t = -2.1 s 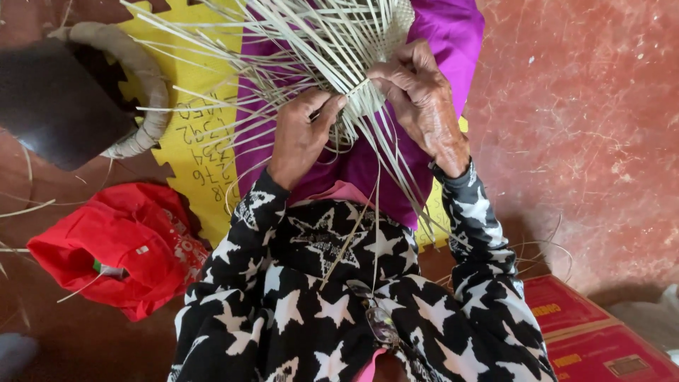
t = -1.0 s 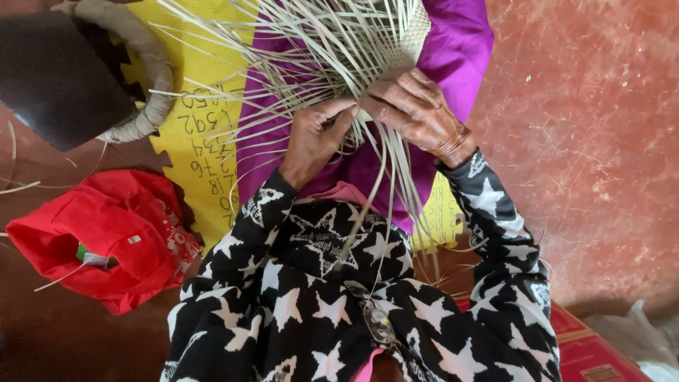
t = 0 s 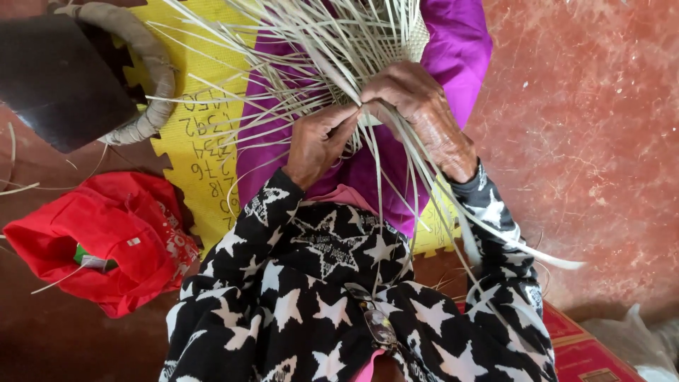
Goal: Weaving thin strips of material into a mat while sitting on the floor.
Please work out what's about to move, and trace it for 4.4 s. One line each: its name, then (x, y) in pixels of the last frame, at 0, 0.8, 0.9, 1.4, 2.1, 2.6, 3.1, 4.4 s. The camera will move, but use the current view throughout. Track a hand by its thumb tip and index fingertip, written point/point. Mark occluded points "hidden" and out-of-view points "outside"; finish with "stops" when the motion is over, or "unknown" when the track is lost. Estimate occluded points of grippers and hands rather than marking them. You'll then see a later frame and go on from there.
left hand: (359, 119)/(361, 108) (358, 109)/(356, 108) (355, 115)/(364, 113) (353, 106)/(365, 108) (363, 117)/(369, 108) (362, 115)/(366, 114) (363, 113)/(366, 113) (371, 111)/(370, 113)
right hand: (400, 141)/(363, 94) (335, 64)/(338, 62) (324, 69)/(325, 66) (367, 123)/(363, 118) (368, 109)/(369, 105) (383, 99)/(378, 90) (383, 122)/(377, 106) (386, 109)/(379, 106)

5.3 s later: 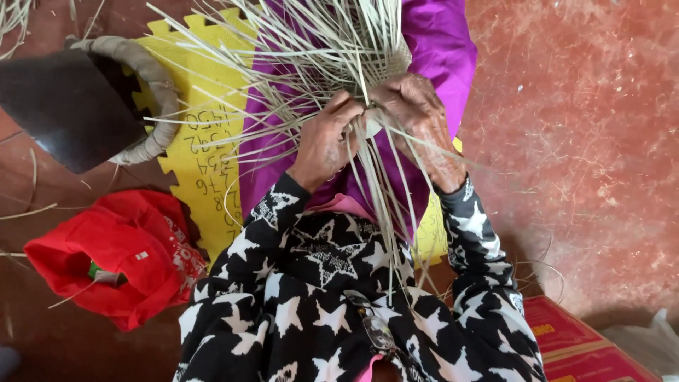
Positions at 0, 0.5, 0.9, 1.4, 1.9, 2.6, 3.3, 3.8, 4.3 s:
partly woven pale straw mat: (355, 64) (355, 63) (357, 65) (358, 65) (361, 65) (354, 69) (358, 80) (360, 78) (363, 88)
left hand: (365, 118)/(364, 122) (361, 112)/(363, 119) (358, 113)/(373, 112) (366, 115)/(365, 110) (371, 112)/(369, 109) (367, 122)/(379, 104) (387, 125)/(370, 130) (372, 113)/(374, 111) (304, 12)/(304, 21)
right hand: (380, 102)/(375, 90) (389, 119)/(376, 116) (380, 112)/(381, 80) (375, 119)/(394, 110) (382, 83)/(376, 65) (445, 194)/(413, 93) (412, 129)/(400, 135) (376, 138)/(374, 132) (368, 139)/(367, 145)

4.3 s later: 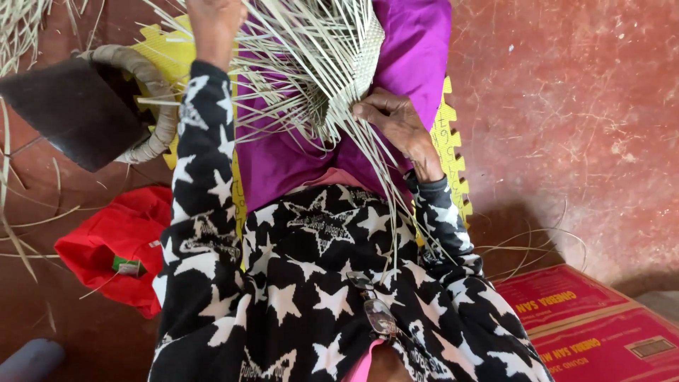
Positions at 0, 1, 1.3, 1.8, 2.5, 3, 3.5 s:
partly woven pale straw mat: (335, 55) (331, 43) (326, 45) (326, 45) (326, 49) (325, 50) (329, 55)
left hand: outside (344, 85)/(336, 79) (341, 83)/(333, 72) (344, 79)/(336, 91) (322, 116)/(315, 126) (327, 98)/(326, 105) (329, 101)/(331, 115)
right hand: (349, 108)/(349, 114) (350, 95)/(346, 88) (354, 80)/(343, 68) (345, 75)/(346, 72) (358, 70)/(362, 67) (350, 81)/(359, 70) (351, 93)/(349, 75)

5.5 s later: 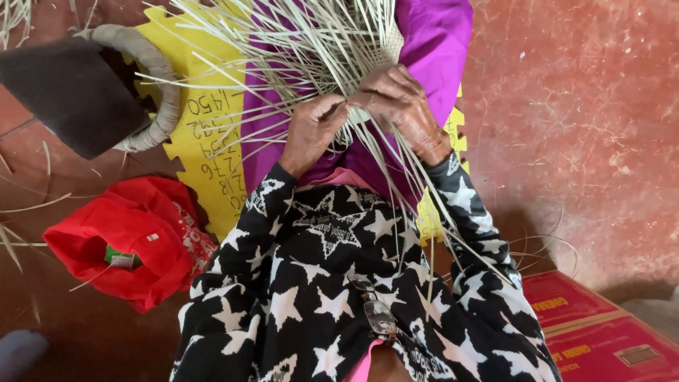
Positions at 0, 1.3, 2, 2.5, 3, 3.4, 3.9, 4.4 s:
left hand: (346, 108)/(352, 107) (346, 101)/(353, 105) (348, 105)/(348, 112) (352, 103)/(357, 98) (354, 95)/(347, 106) (349, 100)/(359, 101) (352, 98)/(354, 99) (340, 102)/(342, 99)
right hand: (405, 117)/(410, 107) (368, 130)/(361, 99) (358, 89)/(355, 79) (362, 111)/(356, 78) (355, 103)/(354, 96) (354, 89)/(357, 78) (360, 81)/(364, 83) (355, 112)/(353, 103)

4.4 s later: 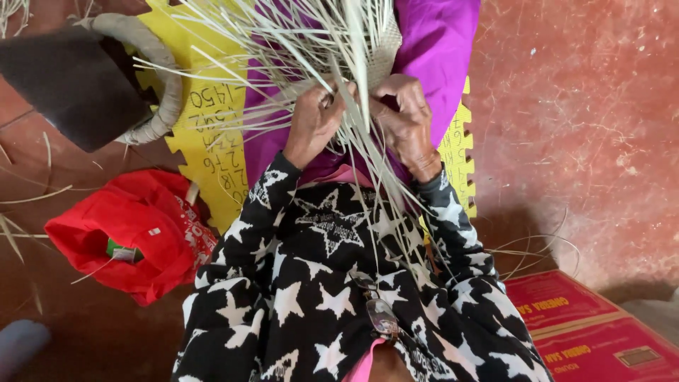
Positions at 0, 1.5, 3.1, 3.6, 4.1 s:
partly woven pale straw mat: (350, 49) (263, 84) (257, 73) (246, 78) (266, 77)
left hand: (347, 93)/(349, 90) (317, 116)/(314, 115) (280, 102)/(283, 103) (274, 102)/(273, 120) (145, 76)/(168, 86)
right hand: (362, 103)/(361, 94) (307, 96)/(264, 79) (492, 73)/(475, 88) (284, 139)/(307, 171) (319, 126)/(291, 123)

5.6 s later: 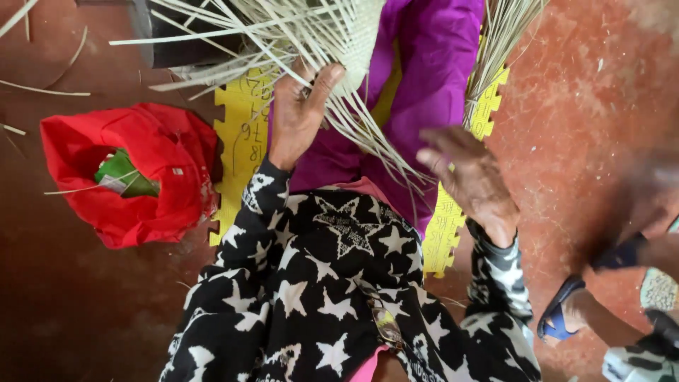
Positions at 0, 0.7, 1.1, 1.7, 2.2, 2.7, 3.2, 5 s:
partly woven pale straw mat: (333, 34) (355, 42) (357, 44) (353, 46) (350, 45) (353, 45) (349, 29) (351, 46)
left hand: (342, 74)/(344, 89) (344, 95)/(341, 105) (356, 89)/(350, 70) (357, 87)/(350, 71) (359, 90)/(364, 86) (377, 95)/(363, 71) (337, 92)/(338, 88) (346, 75)/(339, 88)
right hand: (419, 159)/(418, 141) (365, 97)/(359, 75) (371, 92)/(356, 61) (368, 89)/(355, 76) (365, 101)/(358, 82) (373, 96)/(359, 85) (359, 104)/(351, 79) (372, 104)/(376, 92)

